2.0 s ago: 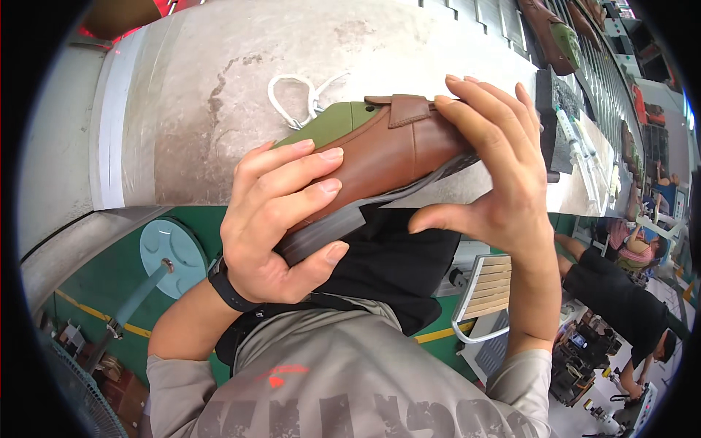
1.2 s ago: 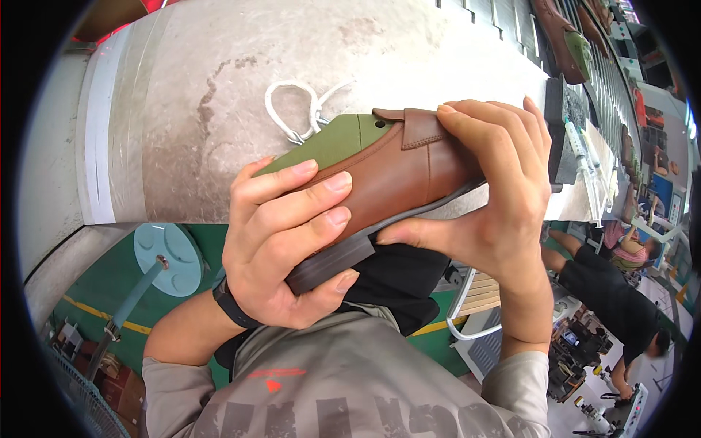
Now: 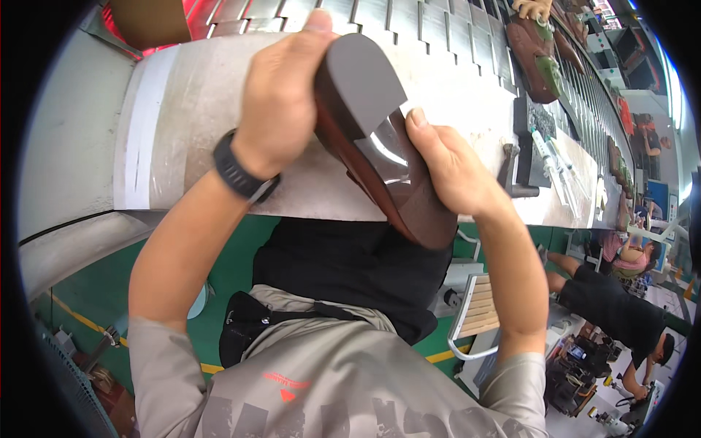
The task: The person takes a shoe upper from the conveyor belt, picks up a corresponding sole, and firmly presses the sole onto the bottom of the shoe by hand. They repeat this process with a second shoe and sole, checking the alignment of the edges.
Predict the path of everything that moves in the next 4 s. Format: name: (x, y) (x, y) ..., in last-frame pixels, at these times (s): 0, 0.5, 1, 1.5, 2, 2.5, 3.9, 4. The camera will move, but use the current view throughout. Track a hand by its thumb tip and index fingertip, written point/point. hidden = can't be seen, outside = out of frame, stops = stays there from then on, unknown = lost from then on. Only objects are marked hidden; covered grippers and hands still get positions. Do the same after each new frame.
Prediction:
brown leather loafer with black sole on a green last: (383, 142) (409, 180) (408, 178) (412, 171) (415, 191) (407, 188) (430, 190) (430, 190)
left hand: (311, 21)/(353, 48) (426, 63)/(402, 97) (423, 64)/(399, 99) (433, 79)/(411, 108) (440, 76)/(417, 99) (435, 73)/(404, 101) (448, 95)/(415, 111) (445, 94)/(413, 111)
right hand: (410, 112)/(389, 154) (440, 94)/(425, 117) (415, 108)/(428, 125) (459, 38)/(406, 64) (452, 47)/(428, 58) (437, 215)/(441, 162) (454, 135)/(469, 160) (452, 132)/(467, 158)

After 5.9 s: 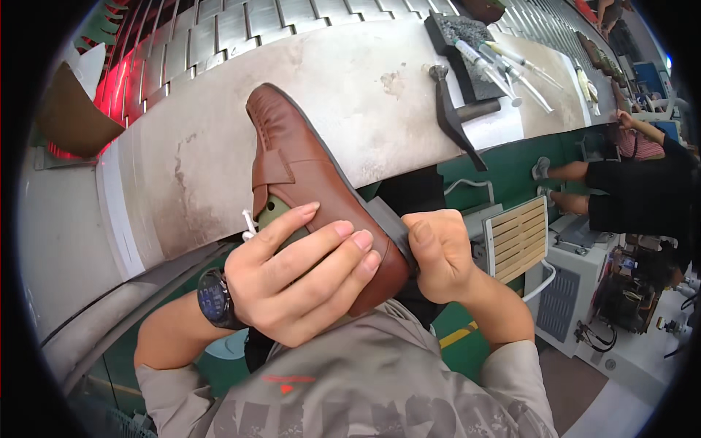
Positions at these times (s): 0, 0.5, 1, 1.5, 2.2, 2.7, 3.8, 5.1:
brown leather loafer with black sole on a green last: (315, 197) (319, 176) (324, 165) (327, 148) (300, 150) (293, 156) (294, 127) (313, 218)
left hand: (342, 269)/(363, 256) (341, 239)/(370, 210) (337, 227)/(369, 195) (340, 208)/(361, 151) (325, 214)/(348, 192) (321, 219)/(345, 202) (348, 262)/(348, 176) (299, 175)/(289, 129)
right hand: (407, 226)/(418, 253) (399, 189)/(418, 220) (415, 176)/(414, 217) (433, 128)/(420, 193) (373, 188)/(393, 209) (363, 195)/(388, 212) (372, 243)/(359, 149) (332, 267)/(348, 214)

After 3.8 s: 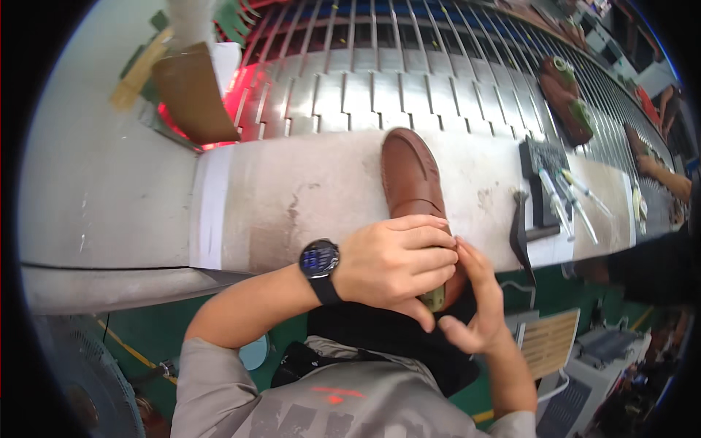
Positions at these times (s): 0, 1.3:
brown leather loafer with black sole on a green last: (422, 217) (403, 284)
left hand: (429, 323)/(451, 266) (419, 255)/(419, 217)
right hand: (445, 316)/(462, 248) (393, 325)/(423, 288)

